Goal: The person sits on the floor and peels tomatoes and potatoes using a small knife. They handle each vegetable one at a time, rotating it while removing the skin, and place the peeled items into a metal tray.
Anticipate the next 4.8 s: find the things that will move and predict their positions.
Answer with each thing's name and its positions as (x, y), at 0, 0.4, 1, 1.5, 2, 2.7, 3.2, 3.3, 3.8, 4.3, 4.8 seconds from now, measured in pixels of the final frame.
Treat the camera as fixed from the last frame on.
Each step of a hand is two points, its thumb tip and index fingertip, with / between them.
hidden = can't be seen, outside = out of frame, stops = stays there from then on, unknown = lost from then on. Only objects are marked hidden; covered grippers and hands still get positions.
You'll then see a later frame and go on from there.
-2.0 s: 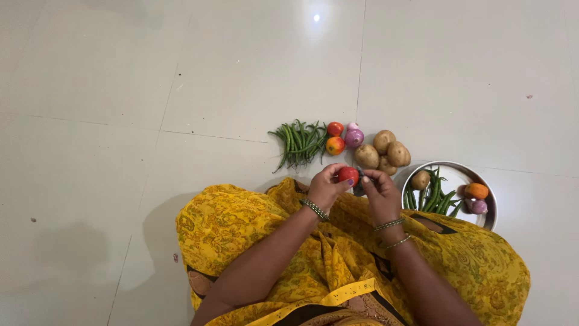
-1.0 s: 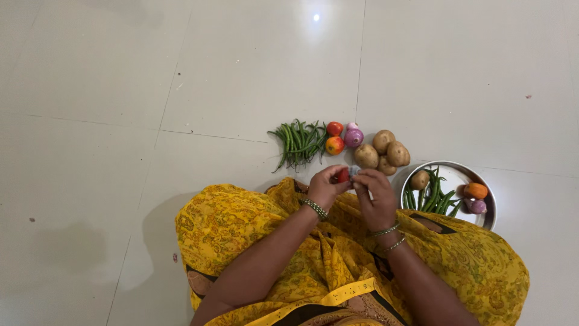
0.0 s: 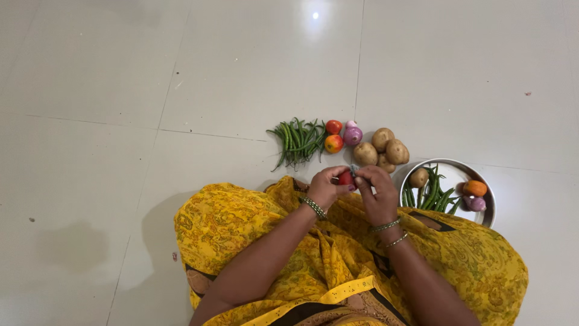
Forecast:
small teal scrub pad: (355, 171) (361, 183) (356, 172) (353, 170) (360, 183) (361, 177) (353, 169) (355, 171) (357, 175) (365, 171) (368, 175)
left hand: (353, 187)/(351, 169) (347, 181)/(345, 169) (350, 188)/(352, 174) (346, 178)/(344, 164) (343, 177)/(341, 169) (347, 180)/(347, 171) (348, 183)/(347, 170) (350, 187)/(349, 172) (344, 175)/(345, 161) (346, 170)/(347, 159) (346, 166)/(349, 162)
right hand: (359, 179)/(360, 173) (366, 176)/(363, 171) (363, 176)/(361, 172) (354, 181)/(358, 174) (364, 175)/(361, 171) (364, 174)/(362, 170) (354, 180)/(356, 172) (360, 176)/(361, 168) (359, 178)/(363, 170) (354, 178)/(362, 160) (348, 185)/(363, 159)

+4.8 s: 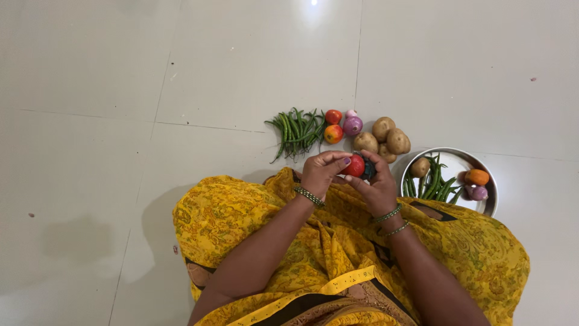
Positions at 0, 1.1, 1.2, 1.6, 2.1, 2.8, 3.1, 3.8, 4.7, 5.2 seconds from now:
left hand: (346, 159)/(349, 154) (351, 167)/(354, 158) (350, 167)/(353, 160) (348, 163)/(353, 157) (350, 170)/(354, 161) (353, 170)/(357, 154) (349, 164)/(354, 155) (354, 172)/(356, 154) (351, 163)/(355, 153) (355, 171)/(356, 156)

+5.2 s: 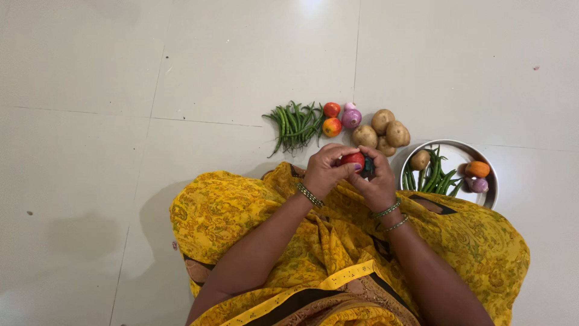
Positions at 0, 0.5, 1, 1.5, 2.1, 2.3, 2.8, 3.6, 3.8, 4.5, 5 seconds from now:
red tomato: (353, 162) (351, 163) (337, 150) (345, 160) (348, 165) (343, 157) (348, 165) (346, 163) (346, 160) (346, 160) (336, 153)
small teal scrub pad: (367, 167) (366, 167) (346, 150) (358, 159) (356, 153) (356, 160) (355, 153) (353, 154) (358, 161) (358, 157) (346, 159)
left hand: (355, 167)/(355, 151) (342, 152)/(350, 149) (339, 155)/(337, 140) (343, 162)/(344, 148) (346, 168)/(347, 153) (340, 161)/(339, 147) (348, 168)/(348, 149) (346, 169)/(347, 150) (345, 163)/(346, 148) (345, 164)/(346, 148) (338, 156)/(334, 143)
right hand: (348, 172)/(362, 149) (343, 174)/(358, 149) (347, 169)/(346, 152) (361, 159)/(358, 148) (363, 157)/(359, 149) (360, 158)/(359, 150) (363, 157)/(360, 150) (360, 159)/(359, 152) (364, 157)/(360, 151) (363, 156)/(361, 151) (344, 171)/(346, 164)

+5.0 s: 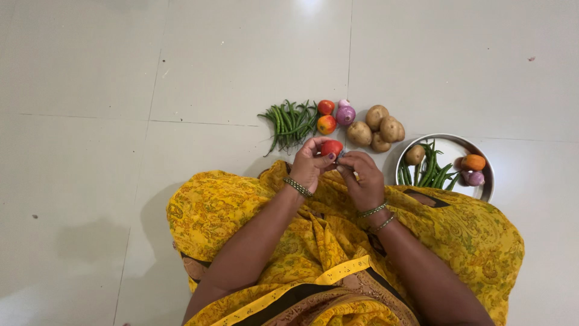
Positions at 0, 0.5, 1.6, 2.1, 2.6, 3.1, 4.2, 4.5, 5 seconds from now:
red tomato: (332, 150) (332, 155) (332, 157) (334, 159) (346, 165) (340, 156) (350, 166) (342, 156) (348, 165)
small teal scrub pad: (341, 157) (342, 158) (345, 153) (347, 162) (353, 155) (346, 152) (357, 157) stops
left hand: (333, 154)/(330, 141) (334, 157)/(329, 145) (335, 157)/(330, 148) (339, 164)/(331, 149) (350, 171)/(344, 157) (346, 161)/(340, 150) (349, 169)/(349, 154) (343, 160)/(340, 146) (346, 168)/(348, 154)
right hand: (339, 168)/(341, 161) (342, 168)/(344, 162) (346, 165)/(348, 158) (349, 166)/(348, 158) (358, 159)/(358, 150) (349, 167)/(347, 156) (364, 159)/(361, 151) (354, 165)/(356, 156) (361, 159)/(358, 153)

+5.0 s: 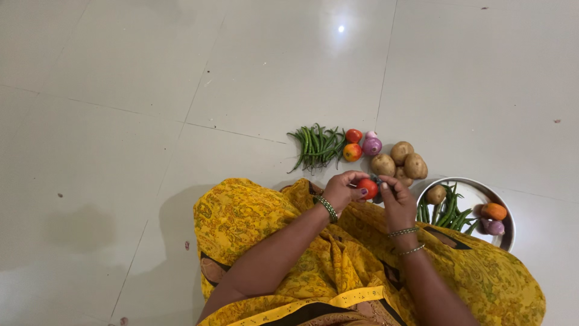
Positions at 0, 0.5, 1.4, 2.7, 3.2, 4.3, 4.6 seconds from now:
red tomato: (366, 188) (365, 188) (370, 190) (364, 187) (358, 180) (365, 182) (364, 188)

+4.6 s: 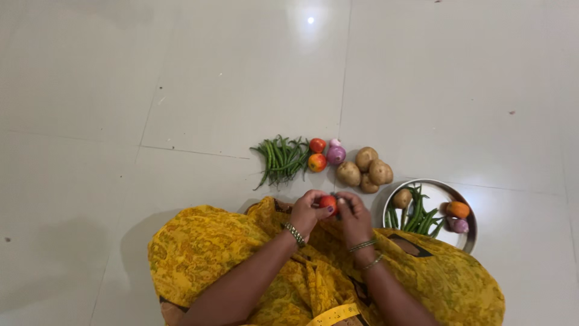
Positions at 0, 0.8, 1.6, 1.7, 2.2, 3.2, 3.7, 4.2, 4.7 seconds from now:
red tomato: (327, 205) (307, 241) (313, 215) (315, 208) (325, 210) (319, 202) (329, 211) (327, 213) (324, 207)
small teal scrub pad: (337, 201) (327, 242) (325, 240) (324, 244) (367, 204) (329, 205) (339, 207) (333, 205) (336, 215)
left hand: (330, 210)/(327, 199) (308, 230)/(307, 233) (309, 206)/(314, 203) (309, 199)/(315, 193) (326, 210)/(327, 195) (322, 206)/(320, 193) (326, 215)/(326, 198) stops
right hand: (341, 201)/(337, 197) (334, 237)/(331, 232) (328, 236)/(325, 230) (328, 239)/(325, 236) (376, 206)/(377, 194) (332, 217)/(332, 208) (345, 205)/(341, 198) (341, 210)/(339, 203) (341, 210)/(339, 203)

